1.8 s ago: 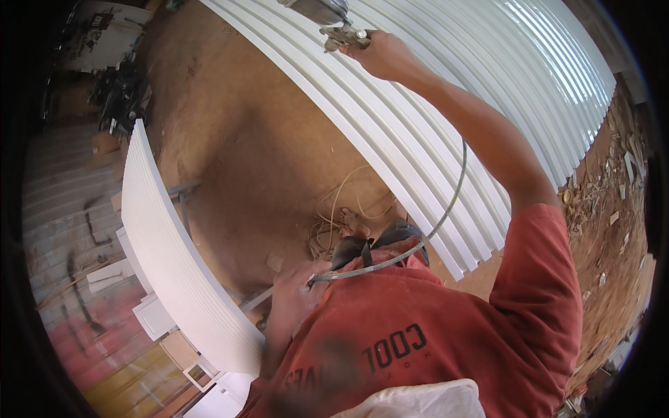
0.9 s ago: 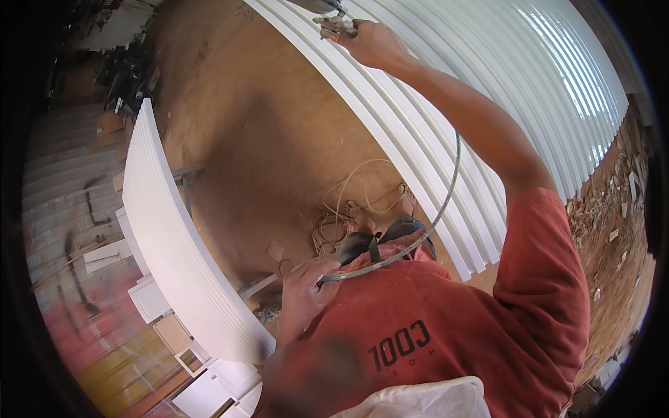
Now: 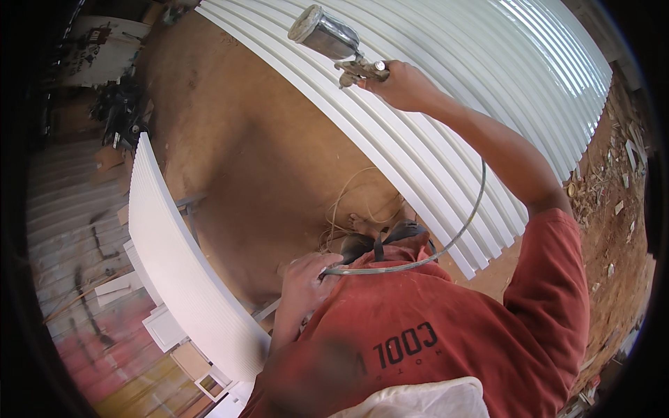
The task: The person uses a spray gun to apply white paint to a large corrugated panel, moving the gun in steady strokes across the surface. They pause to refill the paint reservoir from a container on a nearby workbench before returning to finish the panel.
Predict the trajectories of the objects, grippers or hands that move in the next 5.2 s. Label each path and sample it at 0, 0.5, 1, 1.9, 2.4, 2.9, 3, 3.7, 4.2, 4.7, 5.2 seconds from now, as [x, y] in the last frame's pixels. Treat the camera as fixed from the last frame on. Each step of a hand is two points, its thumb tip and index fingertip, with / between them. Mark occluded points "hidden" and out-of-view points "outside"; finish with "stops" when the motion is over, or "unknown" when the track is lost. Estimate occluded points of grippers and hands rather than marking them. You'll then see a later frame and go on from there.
metal spray gun with paint cup: [350, 56] [322, 36] [287, 29] [261, 4] outside outside outside outside outside outside [260, 12]
grey air hose: [443, 251] [426, 231] [373, 196] [242, 124] [269, 98] [222, 85] [214, 90] [176, 106] [175, 89] [169, 100] [170, 101]
left hand: [340, 270]/[339, 258] [326, 266]/[325, 254] [281, 217]/[279, 204] [206, 143]/[206, 134] [221, 108]/[231, 108] [226, 38]/[238, 39] [223, 40]/[235, 41] [199, 52]/[212, 50] [178, 73]/[187, 72] stops
right hand: [360, 85]/[376, 84] [333, 61]/[355, 60] [292, 49]/[318, 47] [259, 20]/[289, 18] outside/[264, 0] [200, 8]/[211, 13] [200, 11]/[209, 17] [237, 7]/[249, 13] outside [244, 6]/[257, 9] [251, 28]/[258, 41]

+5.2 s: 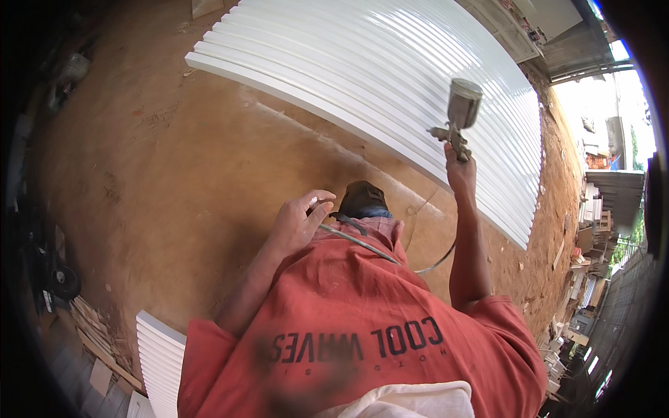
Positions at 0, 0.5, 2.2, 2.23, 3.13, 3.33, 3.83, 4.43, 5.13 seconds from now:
metal spray gun with paint cup: [457, 125] [320, 32] [301, 40] [319, 43] [434, 87] [396, 58] [463, 116] [470, 124] [457, 142]
grey air hose: [395, 261] [391, 247] [289, 196] [291, 197] [348, 201] [351, 203] [376, 219] [390, 220] [390, 223]
left hand: [330, 203]/[330, 196] [307, 218]/[307, 209] [253, 139]/[259, 140] [255, 139]/[261, 139] [306, 134]/[307, 137] [309, 137]/[311, 139] [338, 141]/[337, 144] [355, 147]/[352, 149] [369, 155]/[366, 157]
right hand: [447, 143]/[449, 157] [320, 56]/[334, 72] [293, 64]/[304, 71] [306, 66]/[316, 73] [418, 98]/[417, 109] [383, 72]/[383, 79] [450, 122]/[447, 133] [460, 132]/[457, 140] [447, 155]/[444, 159]

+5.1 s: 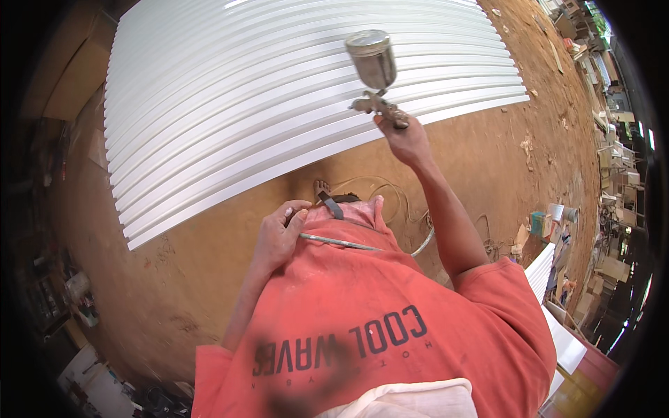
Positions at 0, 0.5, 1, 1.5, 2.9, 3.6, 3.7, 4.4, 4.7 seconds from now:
metal spray gun with paint cup: [376, 91] [417, 105] [295, 172] [426, 172] [426, 3] [203, 22] [176, 35] [105, 103] [142, 75]
grey air hose: [371, 249] [359, 264] [307, 295] [298, 323] [415, 198] [345, 183] [320, 186] [222, 219] [234, 217]
left hand: [303, 212]/[305, 208] [299, 220]/[303, 216] [267, 252]/[273, 245] [249, 265]/[257, 258] [315, 225]/[319, 217] [290, 248]/[290, 230] [276, 255]/[276, 235] [214, 283]/[217, 263] [213, 279]/[220, 258]
right hand: [376, 118]/[380, 117] [407, 132]/[410, 130] [302, 210]/[304, 203] [402, 187]/[400, 203] [418, 18]/[425, 24] [208, 35]/[218, 31] [182, 48]/[193, 42] [110, 116]/[125, 103] [149, 91]/[163, 80]

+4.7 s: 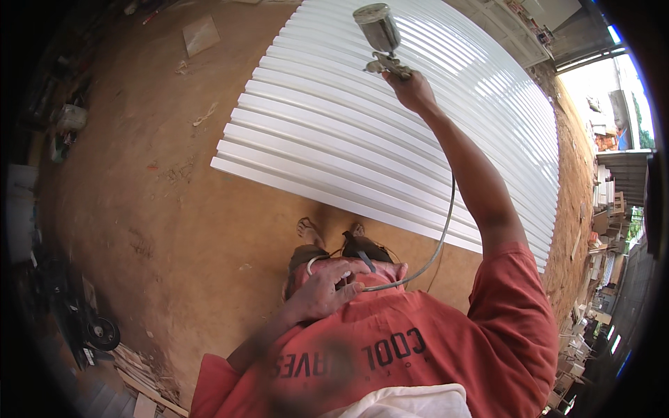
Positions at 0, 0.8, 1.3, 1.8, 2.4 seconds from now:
metal spray gun with paint cup: [386, 52] [448, 103] [345, 49] [332, 45] [503, 151]
grey air hose: [433, 258] [473, 269] [433, 241] [425, 242] [466, 297]
left hand: [364, 286]/[367, 269] [411, 280]/[408, 266] [381, 284]/[375, 268] [369, 283]/[366, 267] [401, 288]/[403, 274]
right hand: [383, 74]/[390, 75] [448, 122]/[450, 124] [347, 70]/[357, 69] [336, 66]/[346, 65] [494, 166]/[495, 173]

